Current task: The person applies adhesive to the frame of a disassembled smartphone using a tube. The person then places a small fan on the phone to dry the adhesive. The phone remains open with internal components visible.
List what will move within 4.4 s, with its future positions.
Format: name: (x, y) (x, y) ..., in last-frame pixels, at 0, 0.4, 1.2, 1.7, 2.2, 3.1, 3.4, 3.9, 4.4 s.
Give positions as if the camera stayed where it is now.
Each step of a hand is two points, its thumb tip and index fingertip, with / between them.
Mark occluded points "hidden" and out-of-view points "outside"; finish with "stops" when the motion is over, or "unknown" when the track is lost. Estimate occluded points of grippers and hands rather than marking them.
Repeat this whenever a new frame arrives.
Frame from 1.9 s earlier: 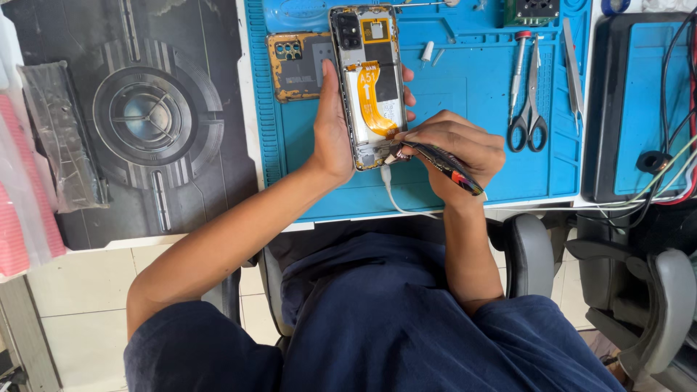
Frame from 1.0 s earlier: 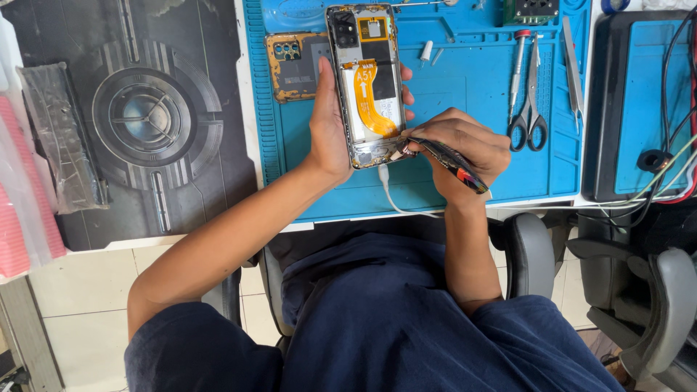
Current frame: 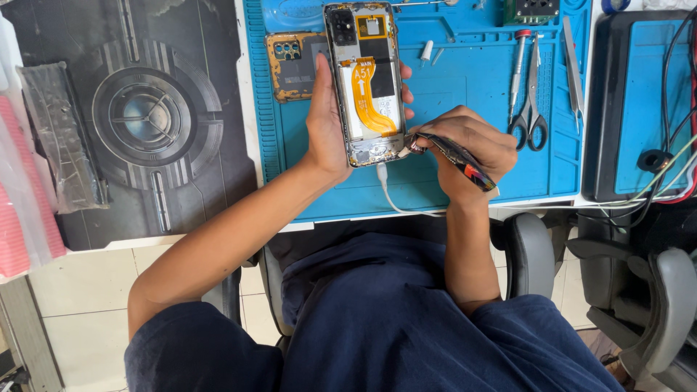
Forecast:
opened smartphone with orange flex cable: (365, 85) (365, 84) (368, 84) (383, 85) (383, 79) (386, 79) stops
black adhesive tube: (456, 157) (460, 156) (468, 153) (531, 130) (487, 141) (482, 141) stops
left hand: (315, 57)/(395, 58) (315, 57)/(394, 55) (314, 56)/(394, 59) (329, 54)/(411, 62) (334, 48)/(416, 54) (337, 48)/(413, 50) stops
right hand: (414, 134)/(426, 127) (416, 132)/(429, 125) (427, 128)/(437, 122) (490, 113)/(490, 100) (443, 146)/(436, 126) (435, 148)/(432, 134) (434, 143)/(433, 129) stops

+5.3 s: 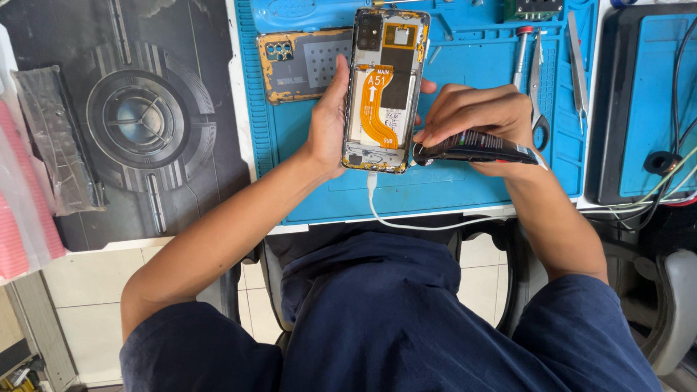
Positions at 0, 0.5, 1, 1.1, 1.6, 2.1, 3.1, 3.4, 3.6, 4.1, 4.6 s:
opened smartphone with orange flex cable: (386, 90) (386, 92) (386, 93) (387, 93) (389, 94) (390, 97) (396, 101) (396, 103) (397, 104) (399, 106) (401, 108)
black adhesive tube: (480, 148) (479, 145) (480, 142) (481, 140) (480, 137) (481, 133) (487, 129) (488, 127) (486, 135) (491, 127) (495, 124)
left hand: (336, 58)/(413, 61) (336, 57)/(414, 62) (337, 58)/(414, 63) (338, 57)/(415, 63) (339, 58)/(415, 64) (343, 61)/(418, 68) (348, 65)/(423, 77) (351, 67)/(423, 78) (352, 68)/(421, 79) (353, 68)/(424, 86) (355, 71)/(424, 88)
right hand: (428, 155)/(428, 139) (429, 151)/(429, 137) (429, 144)/(430, 128) (432, 140)/(433, 127) (432, 132)/(433, 122) (436, 124)/(437, 118) (441, 118)/(444, 111) (443, 119)/(445, 108) (439, 121)/(441, 117) (444, 116)/(447, 107) (445, 110)/(451, 103)

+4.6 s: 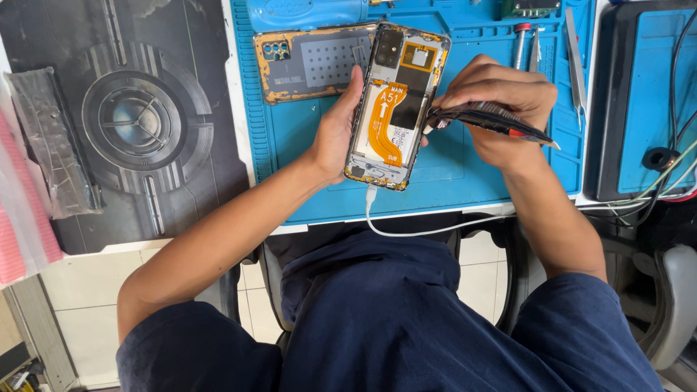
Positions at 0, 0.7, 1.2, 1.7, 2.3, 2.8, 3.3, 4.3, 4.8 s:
opened smartphone with orange flex cable: (397, 106) (398, 109) (400, 112) (401, 116) (403, 117) (404, 120) (405, 122) stops
black adhesive tube: (491, 120) (491, 122) (499, 116) (502, 114) (508, 109) (513, 104) (520, 101) (529, 99) (534, 96)
left hand: (350, 69)/(420, 85) (352, 70)/(422, 90) (356, 75)/(425, 94) (358, 75)/(430, 89) (362, 76)/(435, 87) (363, 76)/(436, 91) (366, 79)/(437, 93) (368, 79)/(439, 99) (369, 81)/(440, 98)
right hand: (441, 107)/(448, 100) (444, 111)/(449, 102) (448, 99)/(455, 95) (452, 94)/(459, 89) (465, 84)/(468, 82) (467, 78)/(474, 77) (472, 73)/(481, 71) (480, 71)/(485, 67) (487, 66)/(494, 61)

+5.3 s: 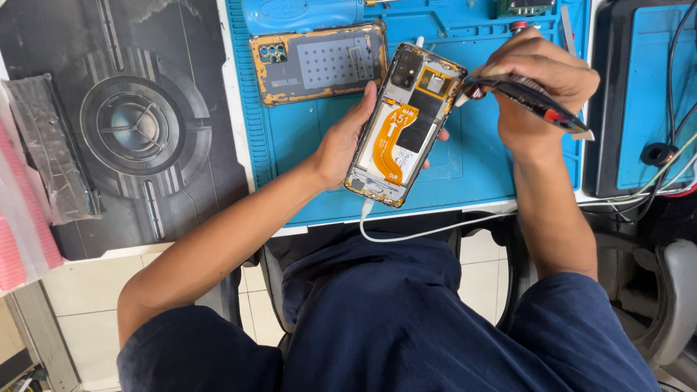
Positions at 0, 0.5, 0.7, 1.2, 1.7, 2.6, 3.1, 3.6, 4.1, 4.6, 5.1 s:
opened smartphone with orange flex cable: (405, 125) (406, 126) (407, 127) (408, 129) (409, 131) (413, 145) stops
black adhesive tube: (529, 99) (529, 96) (534, 95) (544, 88) (551, 85) (536, 73) (512, 95) (503, 96) (505, 96) (507, 96) (517, 94)
left hand: (365, 79)/(439, 97) (368, 80)/(438, 96) (368, 81)/(438, 96) (371, 85)/(441, 101) (373, 87)/(442, 104) (390, 108)/(433, 94) (391, 111)/(437, 122) stops
right hand: (478, 67)/(488, 66) (479, 63)/(488, 63) (484, 61)/(492, 60) (499, 50)/(510, 51) (508, 46)/(520, 46) (482, 61)/(496, 23) (463, 68)/(472, 55) (458, 69)/(467, 62) (458, 66)/(471, 61) (465, 65)/(476, 60) (474, 62)/(481, 59)

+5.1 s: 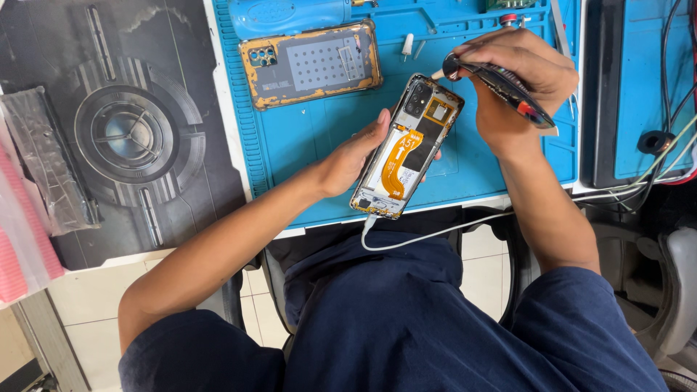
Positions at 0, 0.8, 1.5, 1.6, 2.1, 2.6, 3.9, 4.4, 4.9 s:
opened smartphone with orange flex cable: (406, 146) (406, 145) (405, 142) (405, 142) (403, 140) (401, 138) (396, 132) stops
black adhesive tube: (504, 88) (506, 87) (510, 84) (509, 84) (512, 83) (518, 83) (528, 80) stops
left hand: (380, 111)/(429, 122) (379, 109)/(429, 122) (376, 105)/(431, 116) (376, 105)/(431, 116) (371, 104)/(431, 116) (363, 99)/(429, 109) (355, 92)/(428, 104) stops
right hand: (460, 58)/(467, 55) (462, 55)/(468, 55) (463, 53)/(472, 52) (464, 55)/(472, 52) (464, 50)/(474, 50) (467, 51)/(479, 50) (477, 44)/(489, 43) (484, 42)/(495, 41) (482, 40)/(492, 38)

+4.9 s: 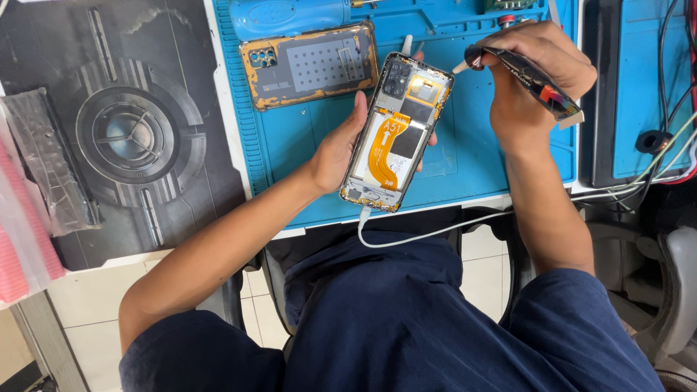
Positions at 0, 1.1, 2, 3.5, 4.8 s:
opened smartphone with orange flex cable: (396, 132) (395, 130) (386, 101) (352, 155) (372, 206)
black adhesive tube: (528, 77) (534, 76) (589, 13) (540, 83) (602, 104)
small white tube cap: (407, 45) (407, 45) (407, 45) (407, 45) (492, 111)
left hand: (355, 92)/(429, 102) (352, 90)/(425, 94) (331, 84)/(402, 65) (325, 133)/(297, 112) (477, 112)/(510, 89)
right hand: (481, 41)/(491, 39) (483, 40)/(494, 36) outside (495, 73)/(489, 56) (556, 85)/(544, 56)

